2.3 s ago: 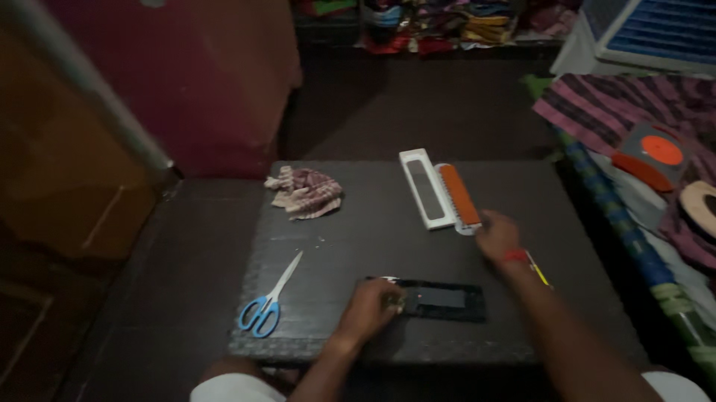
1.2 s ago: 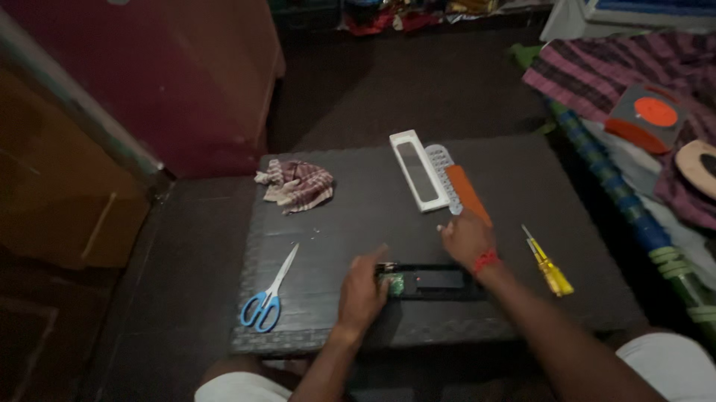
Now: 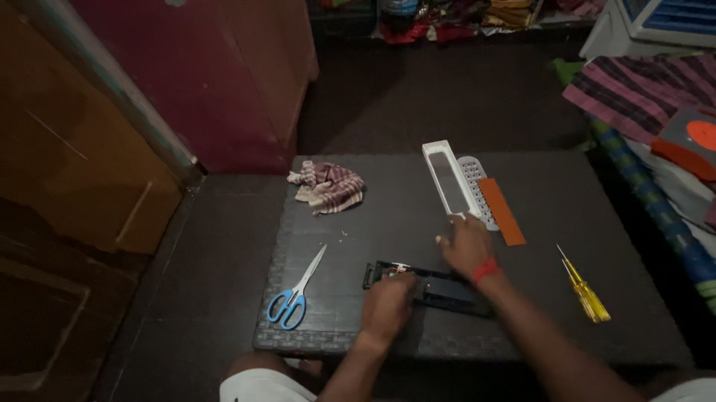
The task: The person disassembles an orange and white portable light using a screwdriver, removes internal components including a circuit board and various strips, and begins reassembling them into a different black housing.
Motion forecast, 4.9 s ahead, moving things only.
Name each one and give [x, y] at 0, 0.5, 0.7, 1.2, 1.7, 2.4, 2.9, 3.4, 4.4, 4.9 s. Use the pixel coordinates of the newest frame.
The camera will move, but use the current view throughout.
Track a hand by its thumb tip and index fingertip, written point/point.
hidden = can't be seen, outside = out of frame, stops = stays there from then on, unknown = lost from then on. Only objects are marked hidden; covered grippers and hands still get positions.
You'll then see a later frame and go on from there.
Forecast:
black housing with circuit board: [428, 289] [427, 291] [430, 299] [458, 311] [455, 305] [439, 237] [423, 208] [439, 211] [443, 216] [443, 216]
white plastic cover frame: [451, 181] [449, 208] [460, 239] [492, 268] [487, 270] [476, 276] [477, 286] [483, 296] [475, 295] [486, 294]
orange and white LED strip board: [501, 211] [501, 211] [501, 211] [501, 211] [501, 211] [501, 211] [501, 211] [501, 211] [506, 217] [526, 272]
left hand: [407, 290]/[415, 285] [404, 297]/[410, 295] [405, 302]/[414, 293] [438, 340]/[452, 297] [439, 327]/[468, 282] [426, 255]/[447, 217] [436, 205]/[411, 180] [453, 209]/[431, 184] [495, 227]/[491, 212] [516, 296]/[511, 280]
right hand: [438, 240]/[450, 217] [447, 256]/[459, 245] [476, 289]/[479, 277] [538, 318]/[532, 304] [523, 304]/[534, 301] [515, 320]/[517, 283] [508, 313]/[509, 282] [501, 305]/[512, 282] [516, 295]/[518, 280] [528, 280]/[526, 274]

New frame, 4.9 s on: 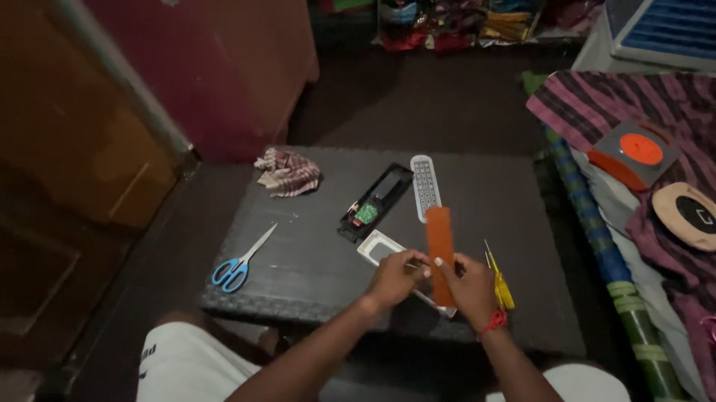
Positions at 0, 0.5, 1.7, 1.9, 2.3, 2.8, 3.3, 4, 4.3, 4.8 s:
white plastic cover frame: [405, 274] [383, 283] stops
white LED reflector panel: [426, 188] [426, 188] [434, 189] [427, 189] [430, 191] [437, 196] [440, 198] [386, 271] [392, 289] [390, 288]
orange and white LED strip board: [442, 256] [448, 266] [473, 262] [469, 265] [460, 266] [462, 266] [462, 267] [462, 256] stops
left hand: [430, 276]/[430, 263] [360, 331]/[368, 292] [446, 229]/[428, 206] [443, 226]/[420, 200] [426, 223]/[416, 206] [436, 226]/[416, 207] [426, 217]/[420, 211] [338, 281]/[346, 272] [340, 304]/[350, 280] [337, 284]/[337, 277]
right hand: [439, 263]/[444, 259] [454, 265]/[446, 267] [468, 271]/[485, 268] [462, 275]/[485, 267] [455, 282]/[483, 273] [459, 283]/[475, 277] [456, 280]/[475, 274] [450, 264]/[438, 249] [456, 275]/[455, 272] [448, 292]/[447, 296]

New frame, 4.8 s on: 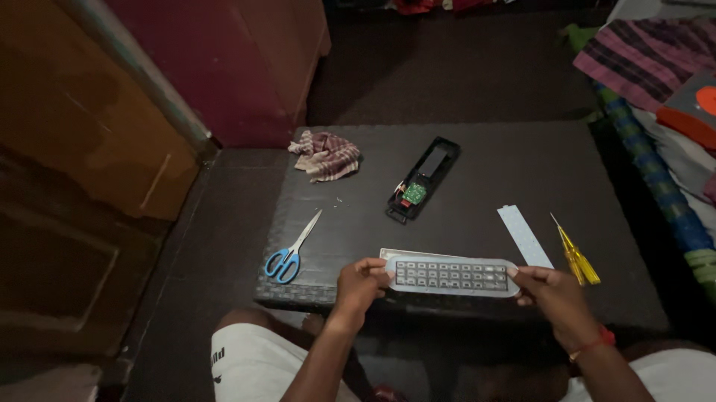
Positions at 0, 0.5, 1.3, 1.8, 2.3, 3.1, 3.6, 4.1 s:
white LED reflector panel: [452, 276] [453, 264] [440, 251] [443, 249] [449, 273] [442, 277] stops
left hand: [389, 273]/[386, 265] [386, 266]/[388, 253] [381, 259]/[383, 256] [377, 252]/[382, 248] [377, 265]/[376, 257] [392, 277]/[377, 274] stops
right hand: [510, 274]/[507, 278] [511, 262]/[507, 256] [508, 257]/[502, 251] [512, 255]/[506, 248] [506, 269]/[505, 262] [498, 279]/[502, 275] [496, 282]/[505, 274] [508, 279]/[503, 270]

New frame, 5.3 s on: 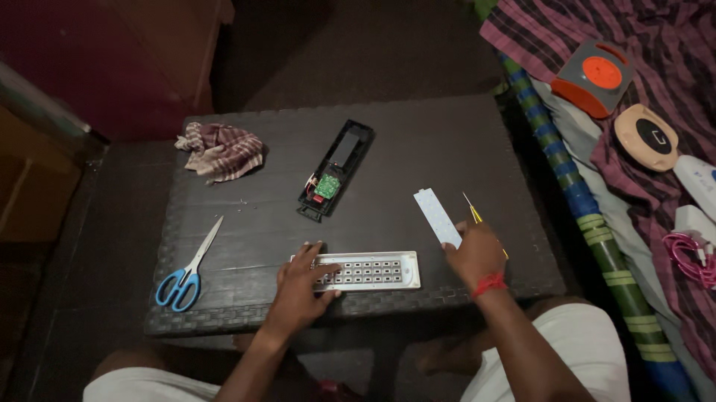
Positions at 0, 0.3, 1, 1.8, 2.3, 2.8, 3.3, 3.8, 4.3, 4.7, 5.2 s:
orange and white LED strip board: [441, 223] [439, 225] [448, 218] [354, 273] [344, 276] [350, 284] [348, 282] [350, 283] [352, 284] [351, 282] [347, 280]
left hand: [337, 296]/[337, 268] [334, 299]/[336, 272] [332, 299]/[333, 272] [309, 260]/[313, 260] [300, 268]/[302, 268] [308, 289]/[292, 292] [311, 287]/[292, 295] [311, 284]/[293, 289] [313, 287]/[294, 291] [312, 288]/[291, 293] [305, 285]/[299, 282]
right hand: [446, 247]/[459, 232] [445, 253]/[463, 230] [456, 243]/[466, 242] [412, 259]/[391, 249] [394, 289]/[386, 260] [397, 291]/[391, 263] [395, 294]/[388, 264] [395, 291]/[388, 263] [397, 296]/[390, 264] [411, 266]/[418, 254] [396, 276]/[395, 267]

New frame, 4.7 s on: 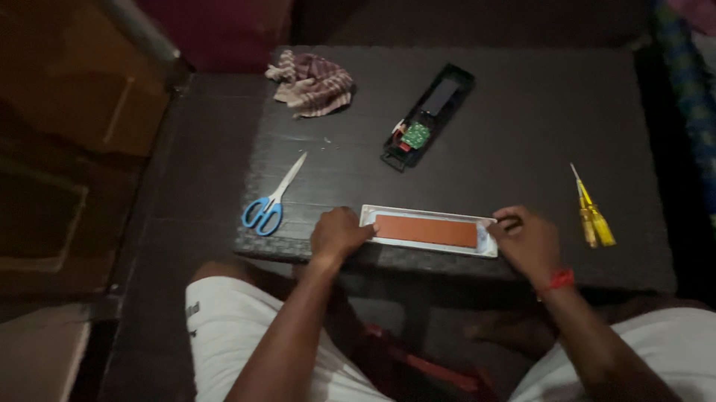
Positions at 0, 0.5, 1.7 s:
left hand: [378, 230]/[355, 231] [373, 226]/[366, 222] [388, 231]/[370, 225]
right hand: [488, 227]/[497, 216] [471, 235]/[470, 225] [462, 246]/[464, 230]

